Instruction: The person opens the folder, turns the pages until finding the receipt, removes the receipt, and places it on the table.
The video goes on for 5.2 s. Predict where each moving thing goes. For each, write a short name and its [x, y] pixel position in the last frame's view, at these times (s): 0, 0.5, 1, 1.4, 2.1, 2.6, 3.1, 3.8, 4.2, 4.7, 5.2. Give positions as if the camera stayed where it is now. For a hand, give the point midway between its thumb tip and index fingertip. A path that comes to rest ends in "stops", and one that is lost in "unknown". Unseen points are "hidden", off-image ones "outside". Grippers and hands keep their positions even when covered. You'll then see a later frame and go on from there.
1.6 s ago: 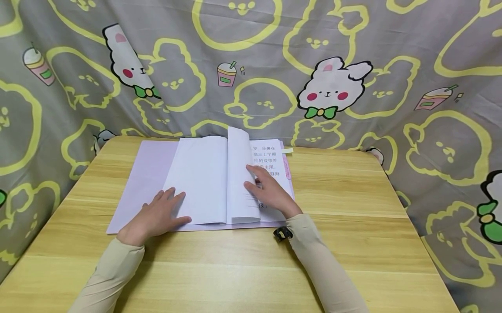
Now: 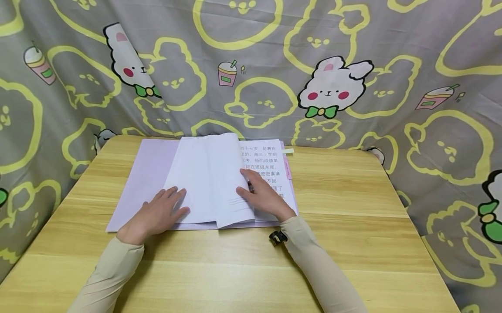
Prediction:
white page with small print: [226, 180] [219, 182] [214, 182] [209, 182] [203, 181] stops
right hand: [239, 179] [236, 181] [232, 185] [228, 189] [222, 197] [220, 203] [220, 205] [231, 193] [247, 180] [269, 170] [279, 168]

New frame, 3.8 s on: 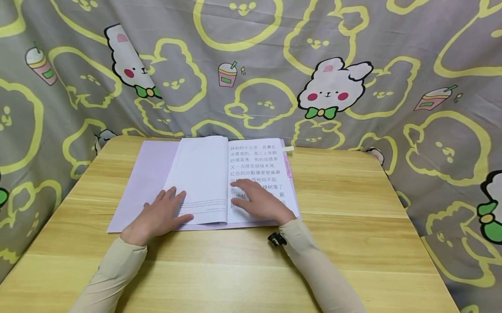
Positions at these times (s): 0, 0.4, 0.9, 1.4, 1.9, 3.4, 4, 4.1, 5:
white page with large Chinese text: [259, 179] [259, 179] [259, 179] [259, 179] [259, 179] [255, 177] [249, 176] [246, 176] [234, 177]
right hand: [231, 193] [247, 180] [269, 170] [279, 169] [280, 167] [266, 164] [254, 169] [251, 171] [243, 178]

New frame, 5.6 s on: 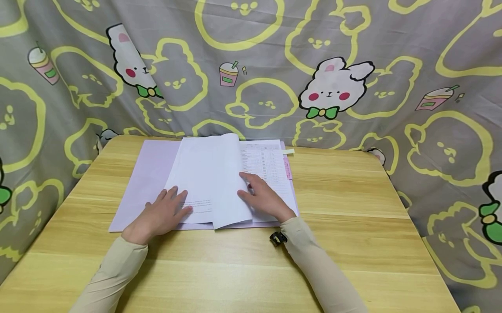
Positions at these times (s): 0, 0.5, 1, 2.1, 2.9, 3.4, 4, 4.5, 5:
white page with large Chinese text: [224, 179] [216, 182] [210, 182] [204, 180] [200, 180] stops
right hand: [239, 182] [235, 185] [230, 189] [224, 199] [224, 200] [241, 185] [273, 170] [279, 168] [283, 163]

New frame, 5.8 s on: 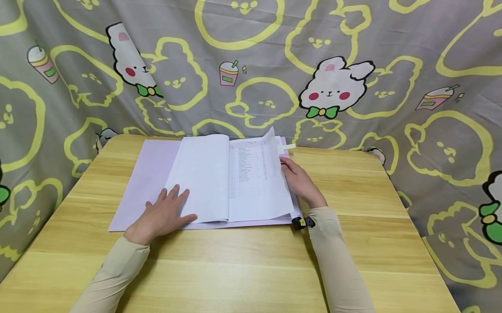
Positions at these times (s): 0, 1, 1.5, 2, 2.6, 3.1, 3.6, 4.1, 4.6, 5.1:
white page with printed table: [258, 177] [254, 177] [250, 177] [242, 176] [232, 180] [224, 180] [216, 181] [208, 179] [204, 178] [202, 178]
right hand: [281, 160] [262, 165] [256, 170] [248, 176] [243, 179] [238, 181] [233, 185] [228, 190] [223, 196] [221, 202]

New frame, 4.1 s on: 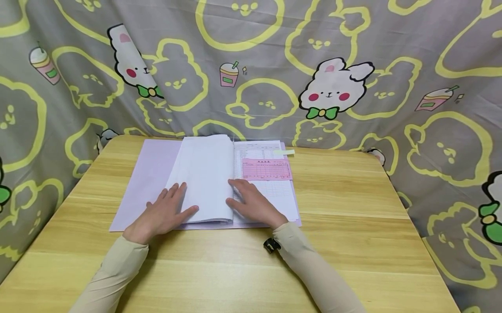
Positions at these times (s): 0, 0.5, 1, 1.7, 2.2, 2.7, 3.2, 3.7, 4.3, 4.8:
pink receipt: [267, 170] [267, 170] [267, 170] [267, 170] [269, 166] [271, 168] [271, 168] [271, 168] [281, 168] [292, 167]
right hand: [228, 191] [223, 196] [221, 202] [248, 177] [289, 162] [301, 168] [297, 171] [297, 171] [308, 168] [321, 168]

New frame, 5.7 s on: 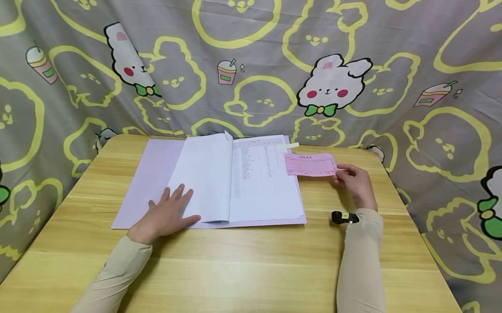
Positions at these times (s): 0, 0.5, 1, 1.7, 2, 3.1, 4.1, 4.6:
lilac document folder: [210, 183] [210, 183] [210, 183] [210, 183] [210, 183] [207, 180] [222, 176] [231, 175]
pink receipt: [311, 164] [318, 169] stops
white page with printed table: [204, 178] [204, 178] [204, 178] [204, 178] [204, 178] [201, 175] [210, 169] [218, 165]
right hand: [339, 170] [346, 174] [349, 178] [325, 171] [307, 179] [297, 184] [300, 176] [299, 176]

